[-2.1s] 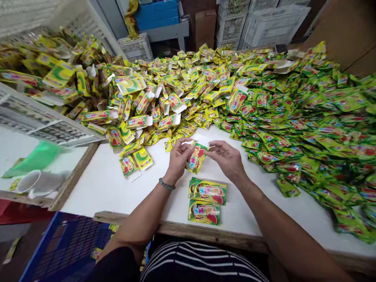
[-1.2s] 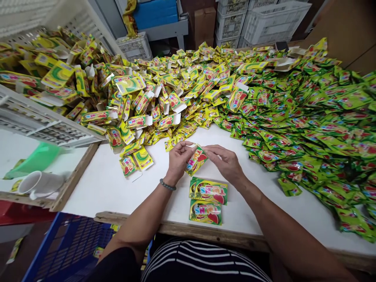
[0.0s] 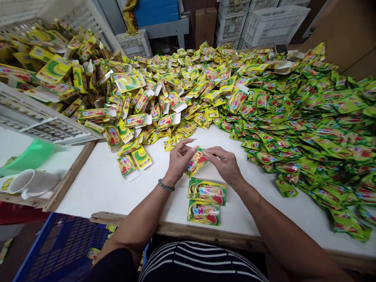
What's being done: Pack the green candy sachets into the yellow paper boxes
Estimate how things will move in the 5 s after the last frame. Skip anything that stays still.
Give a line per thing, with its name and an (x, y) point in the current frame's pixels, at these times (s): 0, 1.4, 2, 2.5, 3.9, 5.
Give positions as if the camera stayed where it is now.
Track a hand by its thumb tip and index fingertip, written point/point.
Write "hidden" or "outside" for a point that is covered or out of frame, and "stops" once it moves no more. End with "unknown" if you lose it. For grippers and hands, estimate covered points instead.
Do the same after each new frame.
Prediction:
yellow paper candy box: (196, 161) (228, 219) stops
yellow paper candy box: (142, 157) (142, 157) (142, 157) (142, 157) (142, 157) (176, 148)
small yellow sachet: (169, 145) (191, 152) (191, 147) (199, 156) (200, 160) (219, 146)
green candy sachet: hidden (224, 131) (218, 142) (212, 154) (211, 155) (229, 144)
left hand: (200, 147)/(195, 141) (188, 149)/(185, 150) (192, 146)/(185, 144) (204, 162)/(200, 153) (208, 157)/(203, 154) (189, 159)/(174, 146)
right hand: (205, 154)/(201, 153) (227, 135)/(225, 130) (218, 147)/(212, 138) (209, 153)/(213, 148) (206, 157)/(205, 153) (223, 146)/(224, 149)

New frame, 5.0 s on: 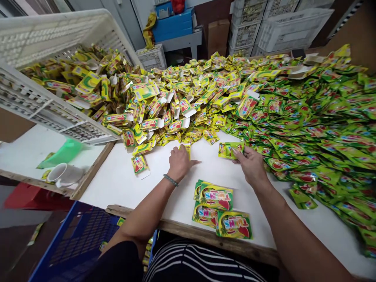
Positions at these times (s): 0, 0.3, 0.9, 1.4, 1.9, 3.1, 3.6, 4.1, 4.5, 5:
yellow paper candy box: (185, 150) (198, 152) (210, 162) (210, 164) (207, 162) (208, 163) (209, 167) (214, 193) stops
yellow paper candy box: (139, 164) (139, 164) (139, 164) (139, 164) (139, 164) (139, 164) (139, 164) (138, 164) (148, 163) (162, 160)
yellow paper candy box: (144, 147) (144, 147) (144, 147) (144, 147) (144, 147) (144, 147) (144, 147) (171, 145) (190, 143) (203, 147)
green candy sachet: (237, 149) (238, 148) (228, 150) (213, 151) hidden hidden hidden hidden hidden hidden
left hand: (197, 162)/(183, 148) (203, 156)/(200, 152) (221, 166)/(218, 160) (220, 158)/(215, 156) (214, 155)/(209, 148) (209, 152)/(209, 146) (215, 159)/(211, 149) (165, 146)/(154, 143) (183, 150)/(182, 143) (200, 154)/(198, 146)
right hand: (230, 150)/(232, 154) (232, 150)/(234, 152) (224, 150)/(226, 156) (218, 151)/(214, 158) (214, 156)/(214, 159) (217, 159)/(212, 153) (223, 154)/(215, 148) (263, 145)/(259, 142) (240, 149)/(237, 150) (227, 160)/(230, 149)

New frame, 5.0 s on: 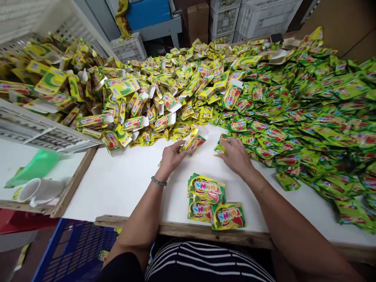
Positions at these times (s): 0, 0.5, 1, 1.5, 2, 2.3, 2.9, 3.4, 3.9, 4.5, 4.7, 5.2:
yellow paper candy box: (151, 162) (165, 158) stops
yellow paper candy box: (193, 143) (198, 154) (199, 162) (185, 157) (177, 157) (183, 160) (193, 162) (195, 165) (192, 162) (192, 164) (192, 163) (189, 159)
green candy sachet: (223, 144) (227, 143) (211, 148) (197, 144) (191, 142) (196, 144) (207, 154) (211, 158) hidden hidden hidden hidden
small yellow sachet: hidden hidden hidden (197, 128) (211, 131) (223, 140) (208, 149) (209, 152) (203, 145) (200, 149) (198, 150) hidden
left hand: (190, 151)/(187, 143) (196, 155)/(191, 152) (206, 157)/(203, 154) (194, 151)/(189, 149) (190, 148)/(183, 147) (194, 151)/(188, 149) (204, 157)/(200, 152) (206, 157)/(202, 155) (201, 153)/(199, 147) (204, 156)/(202, 146) (204, 156)/(201, 147) (194, 144)/(191, 138)
right hand: (218, 154)/(220, 142) (223, 142)/(226, 141) (211, 148)/(214, 150) (197, 126)/(205, 137) (209, 131)/(211, 130) (225, 137)/(220, 137) (207, 149)/(204, 146) (210, 153)/(207, 143) (207, 149)/(211, 134) (205, 150)/(209, 133) (202, 148)/(201, 134) (199, 152)/(200, 145)

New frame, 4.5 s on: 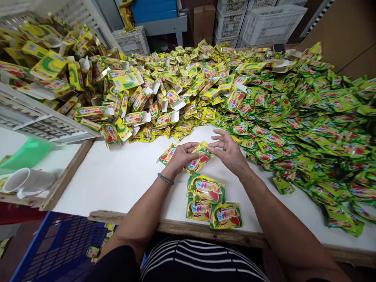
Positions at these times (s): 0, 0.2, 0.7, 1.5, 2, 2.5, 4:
yellow paper candy box: (197, 161) (198, 160) (196, 156) (196, 156) (200, 158) (197, 158) (205, 151)
left hand: (206, 155)/(203, 146) (206, 155)/(203, 146) (197, 142)/(194, 136) (198, 146)/(192, 138) (203, 150)/(199, 142) (200, 148)/(198, 143) (202, 145)/(206, 143)
right hand: (207, 149)/(212, 133) (204, 147)/(204, 133) (202, 151)/(203, 144) (203, 149)/(202, 144) (207, 148)/(206, 147) (205, 152)/(199, 148) (207, 143)/(215, 153)

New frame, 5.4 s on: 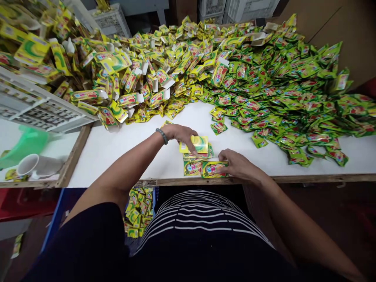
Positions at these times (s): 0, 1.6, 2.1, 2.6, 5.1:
yellow paper candy box: (161, 130) (161, 130) (168, 128) hidden (178, 131)
green candy sachet: (219, 127) (219, 127) (214, 129) (208, 114) (190, 123)
right hand: (218, 170)/(218, 163) (120, 194)/(116, 185) (211, 126)/(217, 123) (212, 110)/(214, 108) (193, 116)/(194, 118)

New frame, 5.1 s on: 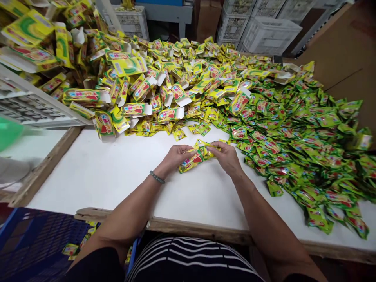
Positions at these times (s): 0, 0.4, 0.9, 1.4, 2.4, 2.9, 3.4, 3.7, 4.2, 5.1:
yellow paper candy box: (191, 161) (196, 164) (198, 165) (200, 164) (199, 162) (199, 164) (195, 161) (194, 161) (195, 196) (195, 196)
small yellow sachet: (201, 146) (211, 150) (211, 154) hidden hidden hidden hidden hidden hidden hidden
small yellow sachet: hidden (205, 145) (205, 145) (205, 145) (205, 145) (205, 145) (205, 145) (205, 145) (205, 145) (215, 157)
left hand: (199, 152)/(197, 152) (206, 161)/(203, 155) (208, 161)/(204, 155) (210, 160)/(205, 153) (207, 153)/(196, 146) (208, 154)/(200, 145) (202, 149)/(196, 143) (201, 149)/(195, 143) (196, 156)/(196, 153) (214, 159)/(208, 153)
right hand: (211, 146)/(209, 146) (209, 153)/(208, 146) (209, 156)/(212, 143) (209, 153)/(211, 140) (207, 151)/(201, 147) (209, 154)/(206, 148) (202, 158)/(200, 147) (205, 154)/(200, 152) (207, 133)/(201, 126) (212, 155)/(215, 152)

